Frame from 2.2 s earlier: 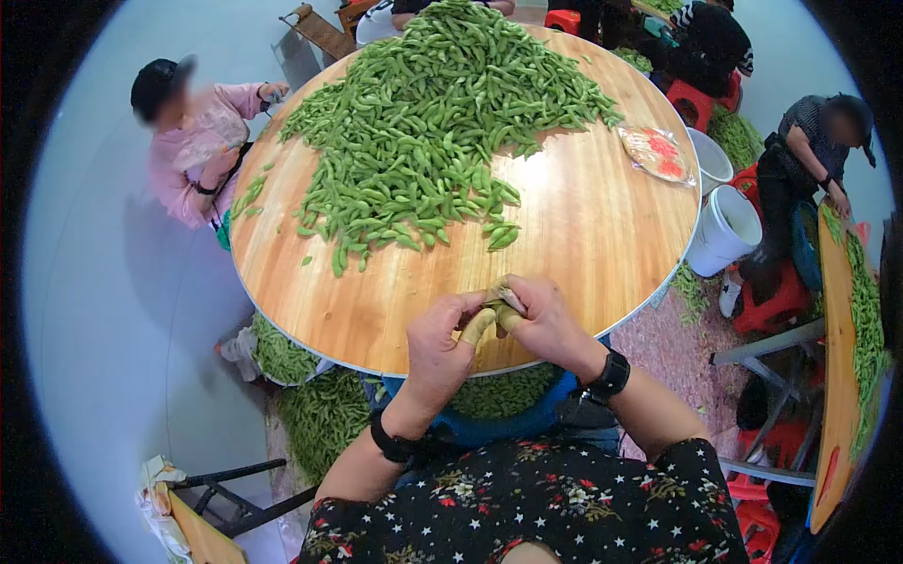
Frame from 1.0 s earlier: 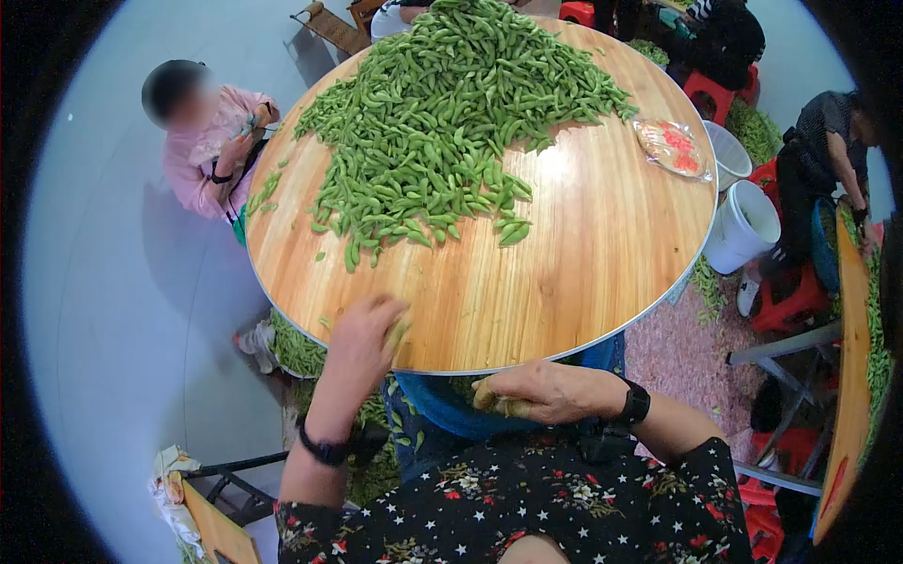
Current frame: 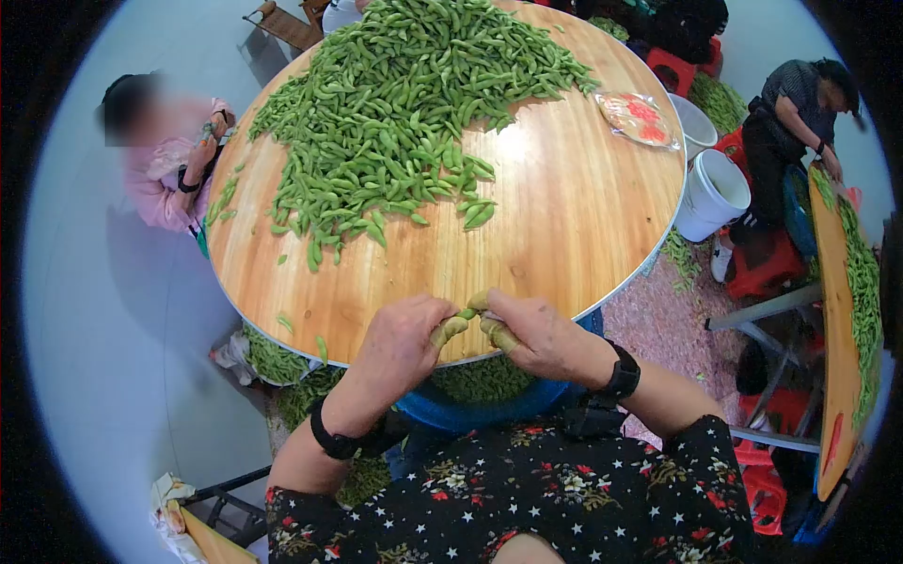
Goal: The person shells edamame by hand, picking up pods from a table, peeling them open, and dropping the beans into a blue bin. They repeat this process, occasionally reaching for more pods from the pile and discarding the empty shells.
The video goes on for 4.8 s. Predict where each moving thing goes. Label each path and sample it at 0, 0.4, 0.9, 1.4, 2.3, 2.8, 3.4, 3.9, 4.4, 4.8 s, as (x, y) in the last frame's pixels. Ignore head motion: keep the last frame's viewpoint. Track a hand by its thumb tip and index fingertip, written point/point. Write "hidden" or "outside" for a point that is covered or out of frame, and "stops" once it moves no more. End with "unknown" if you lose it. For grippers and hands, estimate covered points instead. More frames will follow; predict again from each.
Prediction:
small paring knife: (490, 316) (519, 360) (502, 324) (536, 345) hidden hidden hidden hidden (502, 230) (502, 234)
green edamame pod: (466, 313) (479, 353) (473, 326) (504, 347) hidden hidden hidden hidden hidden hidden
handful of edamame pods: hidden hidden hidden hidden hidden hidden (479, 118) (460, 166) (459, 212) (459, 212)
left hand: (456, 325)/(450, 312) (453, 363)/(467, 350) (464, 341)/(466, 337) (482, 356)/(493, 342) (348, 370)/(339, 365) outside (258, 553)/(230, 302) (346, 352)/(344, 297) (441, 282)/(436, 257) (453, 120)/(454, 120)
right hand: (488, 325)/(483, 311) (494, 345)/(493, 360) (491, 333)/(502, 331) (514, 366)/(520, 357) (498, 388)/(500, 392) (577, 333)/(556, 336) (483, 119)/(471, 102) (460, 163)/(450, 153) (496, 239)/(491, 229) (496, 246)/(486, 240)

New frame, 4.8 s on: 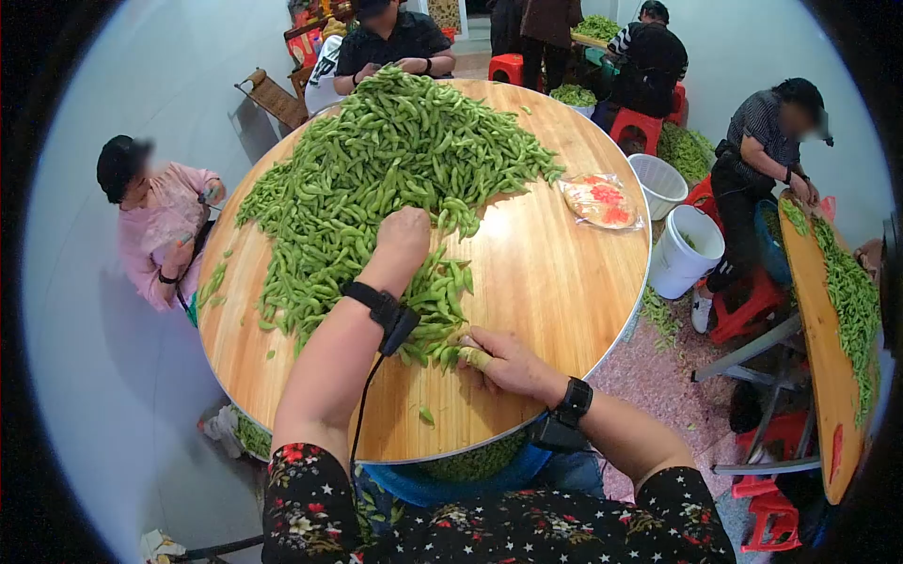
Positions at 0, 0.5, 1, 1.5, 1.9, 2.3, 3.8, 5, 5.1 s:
small paring knife: (470, 341) (468, 344) (469, 343) (464, 355) (444, 389) (452, 410) (474, 434) hidden hidden
green edamame pod: hidden hidden hidden (417, 301) (428, 381) (433, 397) (440, 433) (474, 465) (472, 467)
left hand: (423, 227)/(424, 227) (423, 246)/(432, 241) (432, 228)/(433, 226) (418, 300)/(424, 294) (417, 398)/(421, 378) (421, 418)/(426, 392) (432, 442)/(431, 430) (471, 473)/(469, 462) (467, 474)/(466, 460)
right hand: (464, 354)/(456, 347) (463, 356)/(455, 347) (463, 354)/(451, 347) (459, 359)/(445, 355) (437, 392)/(428, 389) (448, 417)/(434, 403) (460, 447)/(466, 430) (481, 461)/(468, 446) (484, 460)/(465, 439)

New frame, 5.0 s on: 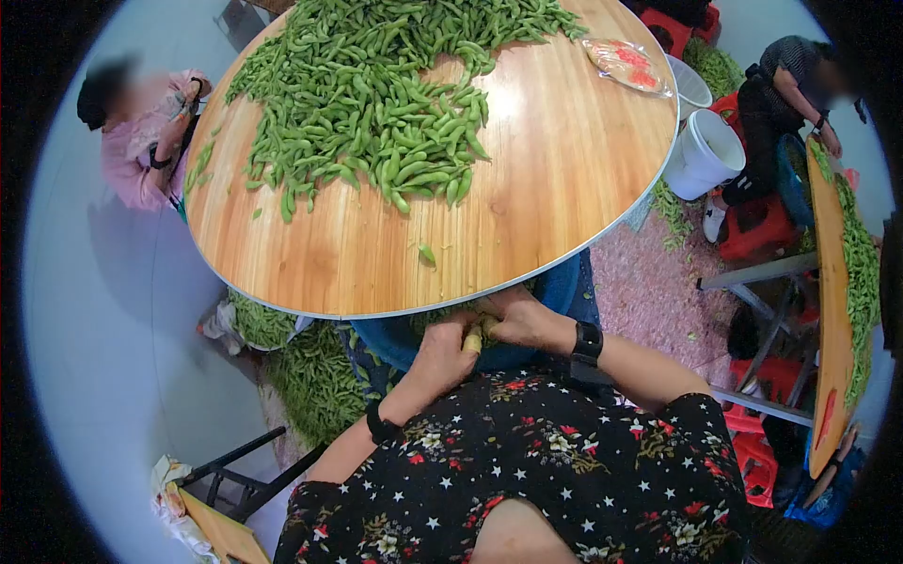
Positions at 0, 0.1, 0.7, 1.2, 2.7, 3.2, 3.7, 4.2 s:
small paring knife: hidden hidden hidden hidden hidden (480, 273) (476, 229) (444, 227)
short green edamame pod: (426, 255) (426, 255) (426, 255) hidden (436, 274) (437, 260) (445, 251) hidden
left hand: (476, 334)/(474, 322) (470, 335)/(470, 319) (453, 338)/(458, 322) (415, 262)/(426, 239) (428, 281)/(429, 273) (422, 276)/(428, 258) (436, 275)/(441, 265) (438, 266)/(432, 241)
right hand: (486, 322)/(472, 304) (490, 321)/(469, 296) (497, 322)/(480, 306) (493, 331)/(488, 334) (465, 289)/(453, 272) (446, 260)/(446, 267) (447, 250)/(458, 253) (437, 253)/(452, 239)

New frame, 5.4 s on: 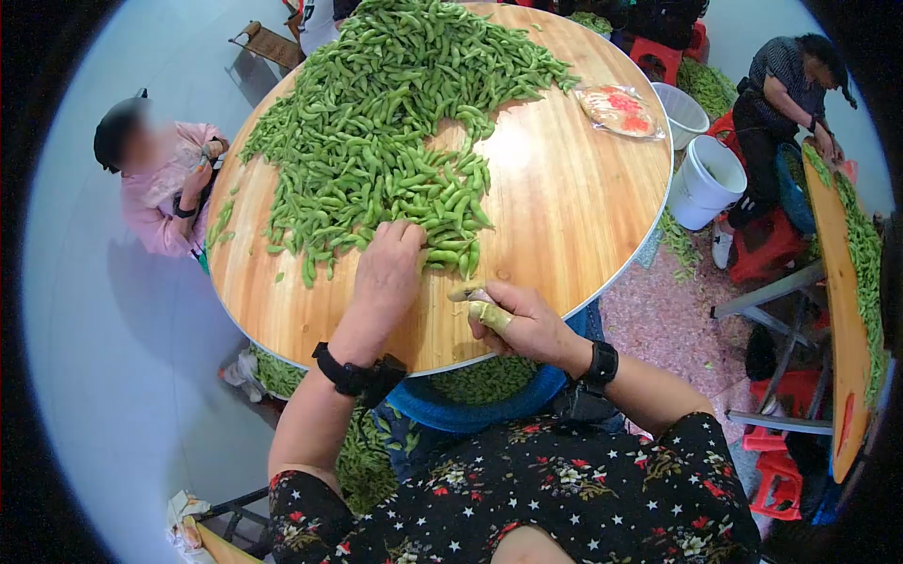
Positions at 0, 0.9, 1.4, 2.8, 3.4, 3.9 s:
small paring knife: (478, 296) (473, 304) (497, 360) (463, 350) (471, 338) (477, 328)
green edamame pod: hidden (453, 294) (448, 328) (456, 363) (449, 347) (455, 342)
left hand: (416, 253)/(421, 240) (439, 319)/(446, 283) (424, 339)/(449, 312) (450, 376)/(444, 354) (441, 365)/(443, 349) (447, 361)/(449, 340)
right hand: (471, 304)/(461, 312) (468, 308)/(455, 301) (464, 327)/(448, 330) (469, 365)/(470, 353) (462, 345)/(454, 334) (469, 341)/(472, 327)

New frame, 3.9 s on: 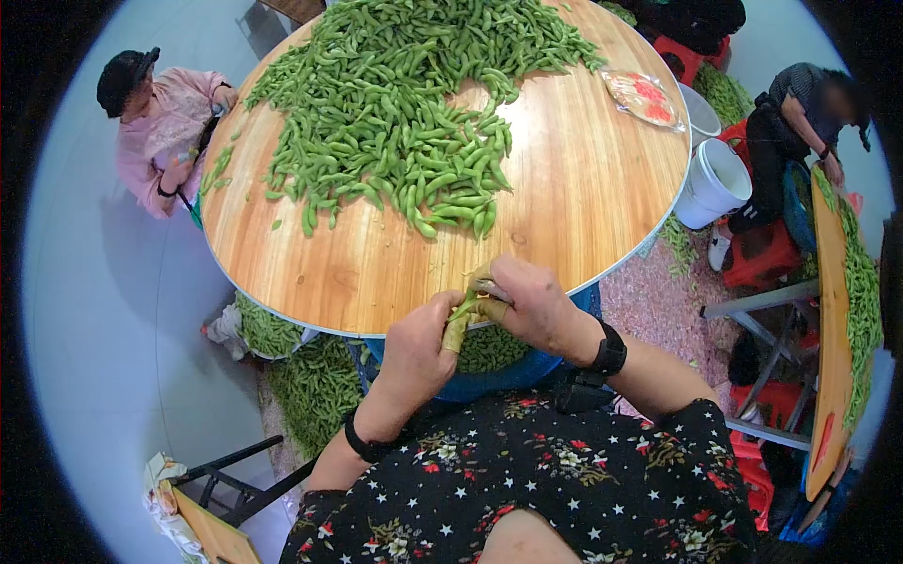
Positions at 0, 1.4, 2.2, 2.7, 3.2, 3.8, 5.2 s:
small paring knife: (492, 289) hidden (483, 286) (485, 295) (506, 325) (505, 275) (503, 313)
green edamame pod: hidden hidden (453, 276) (472, 283) (462, 287) (455, 281) (472, 284)
left hand: (456, 323)/(460, 300) (434, 233)/(439, 214) (438, 297)/(449, 259) (450, 311)/(464, 269) (439, 297)/(445, 271) (441, 302)/(441, 286) (445, 323)/(447, 312)
right hand: (483, 302)/(487, 287) outside (476, 296)/(461, 297) (474, 296)/(467, 296) (474, 287)/(464, 294) (470, 294)/(481, 280) (469, 295)/(470, 307)

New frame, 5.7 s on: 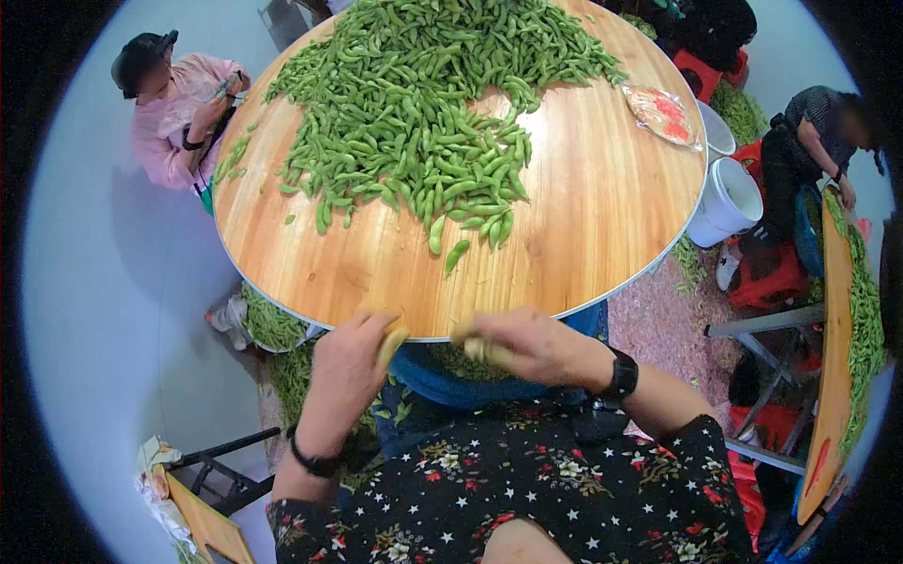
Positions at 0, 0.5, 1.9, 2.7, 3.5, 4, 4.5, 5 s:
small paring knife: (507, 302) (499, 280) (520, 341) (506, 295) (509, 287) (518, 291) (514, 282) (511, 274)
green edamame pod: (436, 235) (457, 244) (482, 298) (479, 305) (479, 307) (483, 313) hidden hidden
left hand: (400, 337)/(391, 321) (447, 268)/(446, 246) (457, 309)/(480, 286) (471, 327)/(474, 310) (469, 316)/(460, 322) (481, 330)/(476, 327) (368, 367)/(355, 353) (449, 209)/(453, 194)
right hand: (476, 354)/(466, 341) (494, 292)/(479, 285) (494, 303)/(480, 308) (484, 307)/(491, 288) (482, 300)/(496, 300) (492, 310)/(494, 312) (478, 383)/(477, 376) (503, 284)/(483, 263)

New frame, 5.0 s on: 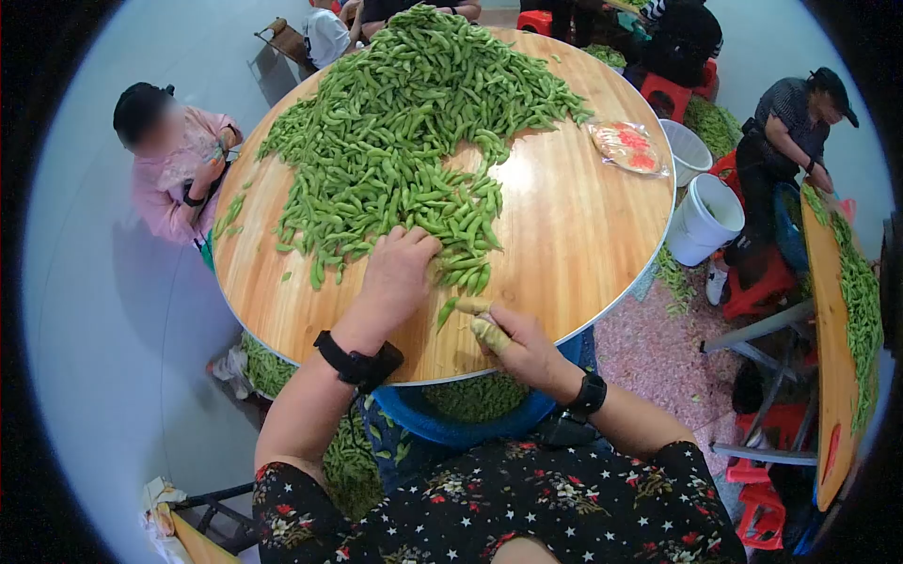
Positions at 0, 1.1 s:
left hand: (428, 264)/(430, 250) (413, 390)/(417, 351)
right hand: (478, 329)/(461, 311) (434, 370)/(428, 365)

